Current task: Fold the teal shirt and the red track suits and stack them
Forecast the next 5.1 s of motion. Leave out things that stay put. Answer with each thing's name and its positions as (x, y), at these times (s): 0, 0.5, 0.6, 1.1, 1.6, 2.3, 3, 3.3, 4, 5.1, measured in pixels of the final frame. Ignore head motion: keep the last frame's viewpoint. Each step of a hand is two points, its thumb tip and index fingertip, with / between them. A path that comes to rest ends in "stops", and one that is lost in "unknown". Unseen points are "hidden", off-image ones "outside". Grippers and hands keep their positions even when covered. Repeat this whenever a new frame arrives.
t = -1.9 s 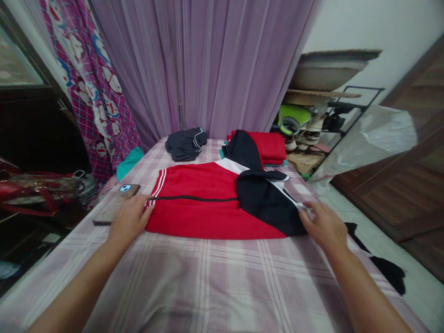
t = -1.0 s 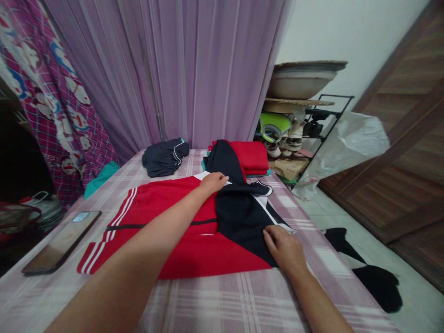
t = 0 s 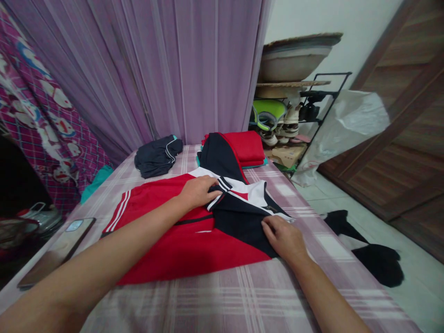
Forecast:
red, navy and white track jacket: (201, 222) (199, 223) (196, 222) (191, 222) (188, 228) (194, 221) (192, 224) (191, 230) (195, 224) (192, 224)
left hand: (217, 192)/(215, 186) (162, 167)/(163, 169) (143, 181)/(144, 182) (127, 245)/(104, 223) (114, 263)/(122, 244) (143, 268)/(145, 240) (99, 286)/(131, 265) (102, 281)/(117, 261) (113, 248)/(113, 242) (109, 260)/(116, 249)
right hand: (263, 222)/(262, 224) (266, 222)/(266, 216) (267, 222)/(267, 211) (285, 237)/(278, 230) (283, 234)/(273, 226) (212, 228)/(213, 213) (257, 255)/(249, 244) (253, 236)/(251, 230) (254, 225)/(253, 214) (253, 234)/(251, 230)

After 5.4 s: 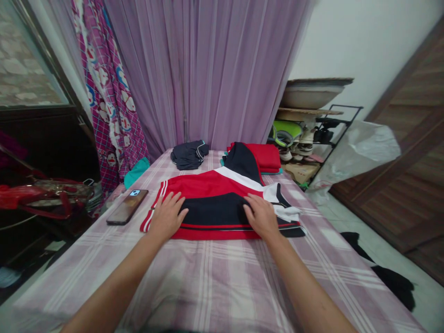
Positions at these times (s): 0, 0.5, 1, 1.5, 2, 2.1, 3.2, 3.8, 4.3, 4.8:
red, navy and white track jacket: (219, 203) (218, 204) (218, 205) (216, 209) (219, 207) (219, 207) (219, 203) (222, 212) (221, 213) (228, 213)
left hand: (185, 210)/(184, 201) (194, 216)/(191, 203) (196, 216)/(192, 205) (196, 216)/(192, 205) (197, 217)/(194, 205) (197, 217)/(193, 205) (173, 179)/(170, 180) (167, 197)/(170, 200) (237, 197)/(247, 196) (244, 183)/(244, 188)
right hand: (244, 206)/(241, 198) (246, 212)/(244, 202) (247, 196)/(245, 193) (256, 193)/(255, 189) (242, 200)/(239, 191) (241, 206)/(237, 197) (251, 144)/(251, 146) (268, 194)/(260, 194) (263, 207)/(249, 206) (269, 214)/(256, 210)

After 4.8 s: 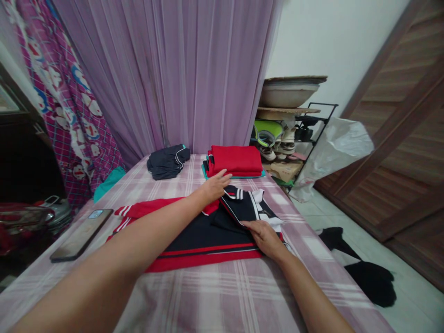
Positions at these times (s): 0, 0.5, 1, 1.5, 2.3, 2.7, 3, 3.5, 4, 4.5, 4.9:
red, navy and white track jacket: (205, 231) (199, 232) (198, 228) (197, 231) (199, 231) (197, 232) (194, 233) (199, 231) stops
left hand: (222, 194)/(222, 199) (172, 200)/(174, 199) (140, 207)/(145, 210) (148, 205)/(150, 201) (171, 219)/(170, 206) (170, 219)/(167, 207) (169, 219)/(165, 207) (171, 219)/(167, 207) (153, 209)/(157, 203) (129, 212)/(129, 212) (131, 215)/(128, 216)
right hand: (250, 228)/(236, 224) (252, 231)/(241, 223) (243, 197)/(245, 201) (233, 192)/(230, 188) (226, 204)/(229, 197) (241, 191)/(240, 187) (244, 191)/(248, 191) (216, 199)/(215, 189) (205, 225)/(203, 215) (123, 281)/(131, 249) (114, 268)/(123, 248)

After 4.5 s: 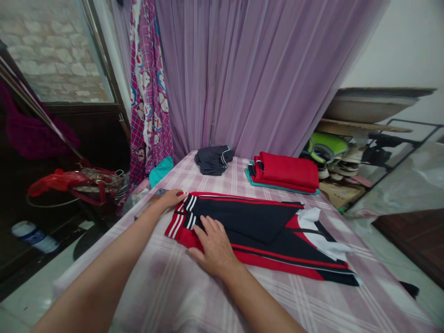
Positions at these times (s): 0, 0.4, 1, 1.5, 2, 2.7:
red, navy and white track jacket: (250, 231) (251, 232) (265, 228) (278, 232) (274, 232) (255, 227)
left hand: (186, 195)/(184, 195) (186, 198)/(183, 198) (229, 178)/(225, 175) (264, 198)/(263, 197) (240, 197)/(238, 194) (223, 186)/(217, 185)
right hand: (189, 251)/(193, 227) (180, 238)/(184, 224) (222, 225)/(224, 215) (297, 249)/(300, 242) (224, 257)/(237, 228) (225, 243)/(225, 220)

